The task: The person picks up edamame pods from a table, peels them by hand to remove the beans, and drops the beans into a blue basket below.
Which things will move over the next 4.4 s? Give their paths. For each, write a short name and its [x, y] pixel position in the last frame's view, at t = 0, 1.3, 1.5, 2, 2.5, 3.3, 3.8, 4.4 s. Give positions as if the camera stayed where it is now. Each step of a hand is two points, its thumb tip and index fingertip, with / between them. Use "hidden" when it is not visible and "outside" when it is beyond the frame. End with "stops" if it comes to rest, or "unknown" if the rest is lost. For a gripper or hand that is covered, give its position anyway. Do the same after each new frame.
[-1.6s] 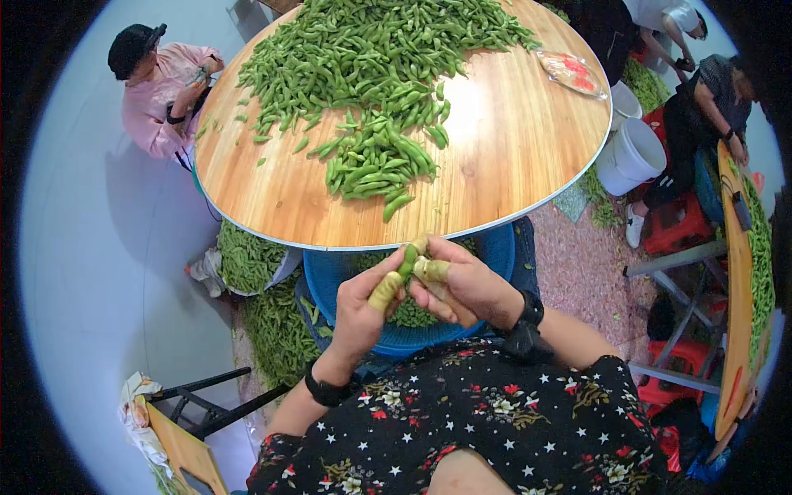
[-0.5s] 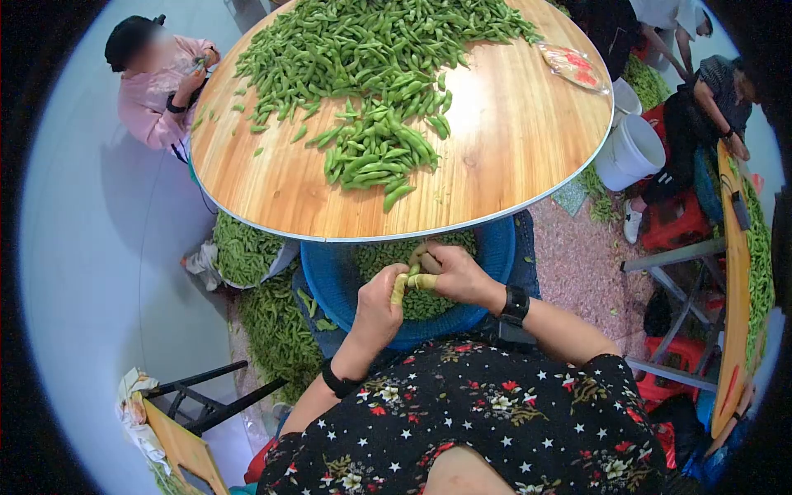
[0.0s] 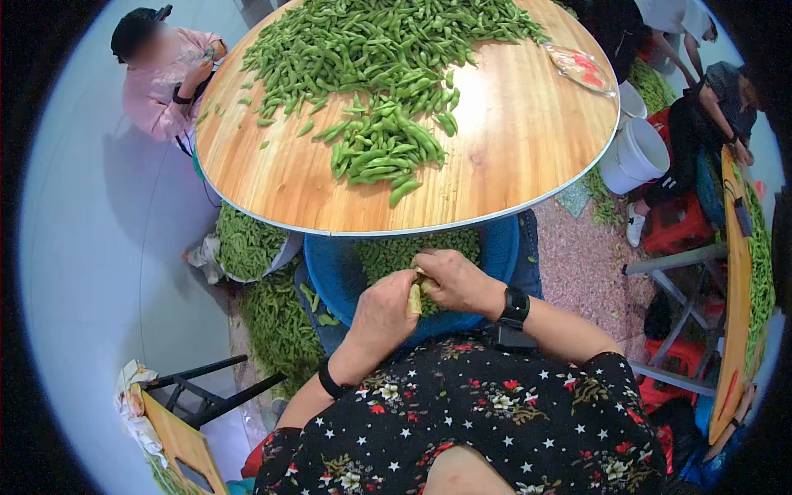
green edamame pod: [306, 127] [306, 127] [306, 127] [306, 127] [336, 169] [405, 261] [412, 276] [410, 260]
left hand: [412, 296]/[416, 275] [401, 283]/[404, 275] [408, 288]/[409, 280] [309, 272]/[302, 251] [305, 145]/[307, 138] [389, 276]/[397, 262] [391, 288]/[404, 274] [398, 275]/[404, 260]
right hand: [424, 280]/[418, 270] [418, 278]/[413, 267] [422, 269]/[416, 275] [419, 291]/[415, 282] [422, 278]/[409, 279] [424, 274]/[413, 255] [422, 271]/[418, 284] [417, 259]/[422, 259]

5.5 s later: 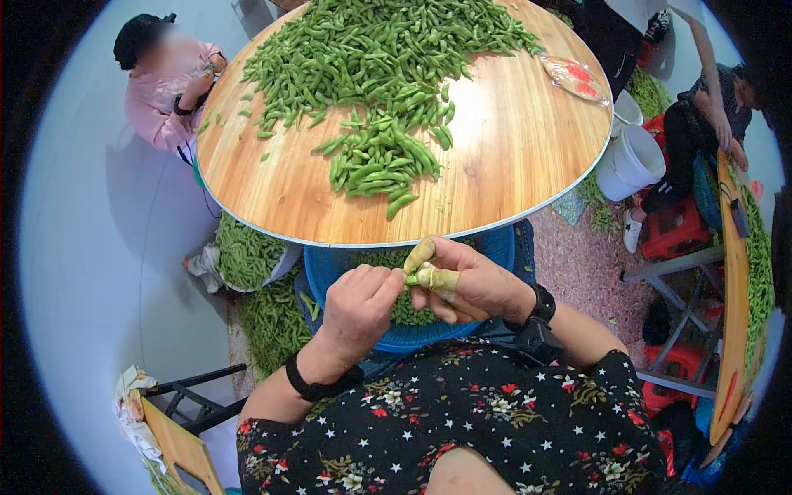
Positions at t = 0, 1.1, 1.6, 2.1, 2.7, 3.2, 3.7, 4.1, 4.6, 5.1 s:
green edamame pod: hidden hidden hidden [406, 246] [413, 268] [416, 278] [409, 278] [405, 277] [414, 264] [415, 275]
small metal blade: hidden hidden hidden [419, 256] hidden hidden hidden [439, 265] [439, 260] [435, 268]
left hand: [393, 289]/[400, 276] [373, 173]/[389, 153] [376, 127]/[373, 114] [390, 268]/[404, 234] [407, 291]/[412, 253] [405, 290]/[413, 274] [401, 279]/[410, 270] [398, 279]/[400, 265] [404, 293]/[407, 267] [406, 291]/[410, 285]
right hand: [420, 275]/[412, 275] [424, 278]/[413, 269] [445, 260]/[429, 259] [421, 258]/[414, 262] [424, 269]/[408, 270] [425, 279]/[416, 284] [424, 287]/[421, 274] [420, 282]/[423, 278] [419, 274]/[416, 252] [422, 283]/[416, 268]

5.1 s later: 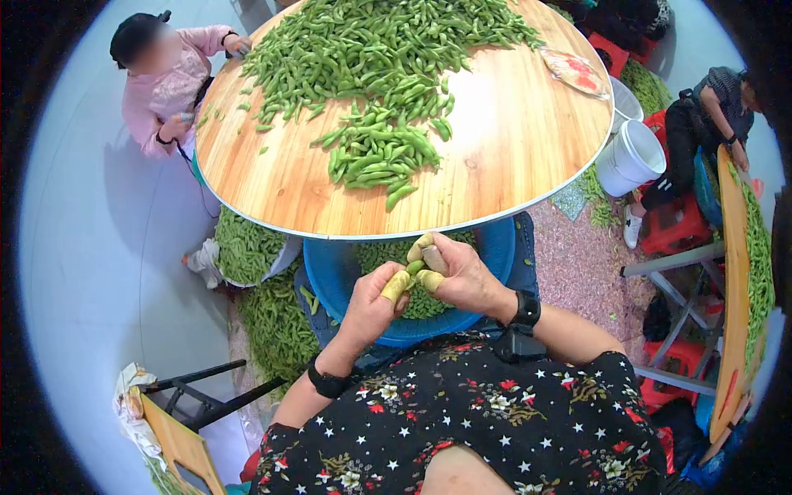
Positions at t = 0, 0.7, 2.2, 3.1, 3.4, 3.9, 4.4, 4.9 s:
green edamame pod: [415, 267] [407, 267] [476, 288] [473, 294] [482, 292] [441, 268] [445, 240] [437, 244]
green edamame pod: hidden hidden hidden hidden hidden [354, 296] [327, 188] [315, 186]
small metal blade: [434, 260] [441, 260] [501, 265] [500, 271] [509, 269] [467, 248] [473, 225] [470, 226]
left hand: [405, 283]/[409, 278] [407, 287]/[403, 280] [352, 254]/[351, 234] [381, 248]/[377, 228] [393, 256]/[386, 241] [363, 290]/[365, 288] [327, 182]/[338, 170] [290, 310]/[276, 295]
right hand: [422, 275]/[415, 259] [419, 279]/[419, 259] [478, 289]/[477, 280] [475, 295]/[475, 285] [482, 294]/[483, 286] [444, 266]/[437, 259] [452, 239]/[443, 236] [443, 247]/[435, 237]

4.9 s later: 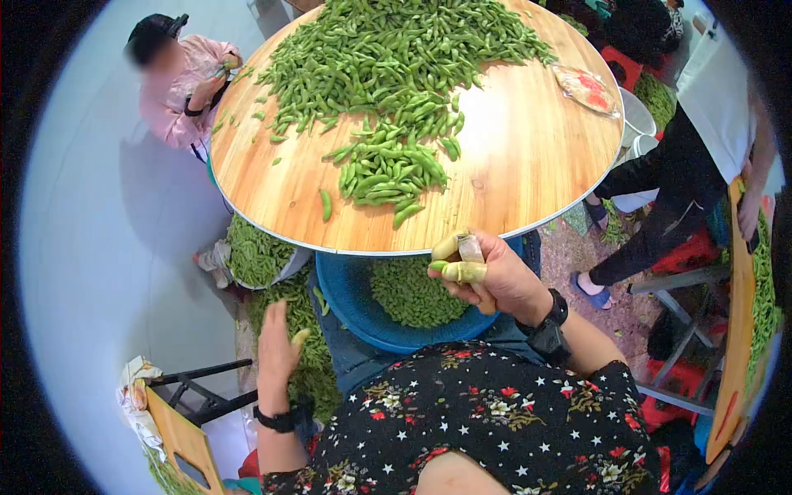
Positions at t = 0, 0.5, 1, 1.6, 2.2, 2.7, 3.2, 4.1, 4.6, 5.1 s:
green edamame pod: [438, 266] [421, 252] [419, 253] hidden hidden hidden hidden hidden hidden hidden
green edamame pod: [325, 204] [325, 204] [325, 204] [325, 204] [311, 229] [135, 374] [370, 287] [420, 236] [436, 243] [442, 233]
small metal blade: [470, 250] [455, 238] [457, 236] hidden hidden hidden hidden [437, 252] [447, 245] hidden
left hand: [297, 318]/[285, 303] [416, 265]/[421, 247] [414, 263]/[409, 245] [360, 244]/[358, 239] [321, 235]/[328, 231] [143, 380]/[136, 360] [365, 303]/[362, 265] [411, 251]/[419, 218] [422, 256]/[431, 213] [436, 253]/[436, 221]
right hand: [444, 270]/[437, 259] [430, 249]/[430, 254] [427, 254]/[426, 252] [605, 490]/[575, 489] [492, 471]/[484, 488] [447, 288]/[442, 291] [384, 297]/[379, 292] [435, 257]/[425, 261] [442, 249]/[429, 249] [451, 240]/[441, 245]

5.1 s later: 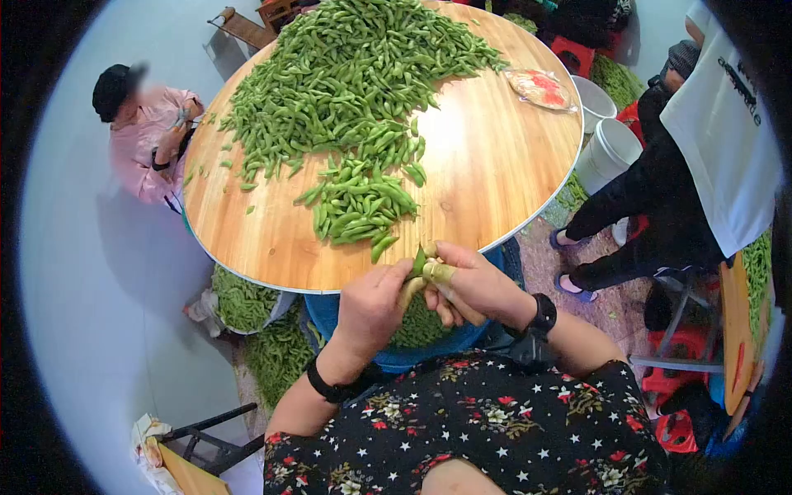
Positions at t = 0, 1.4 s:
green edamame pod: [418, 262] [418, 279]
left hand: [415, 282]/[411, 252] [419, 293]/[413, 275]

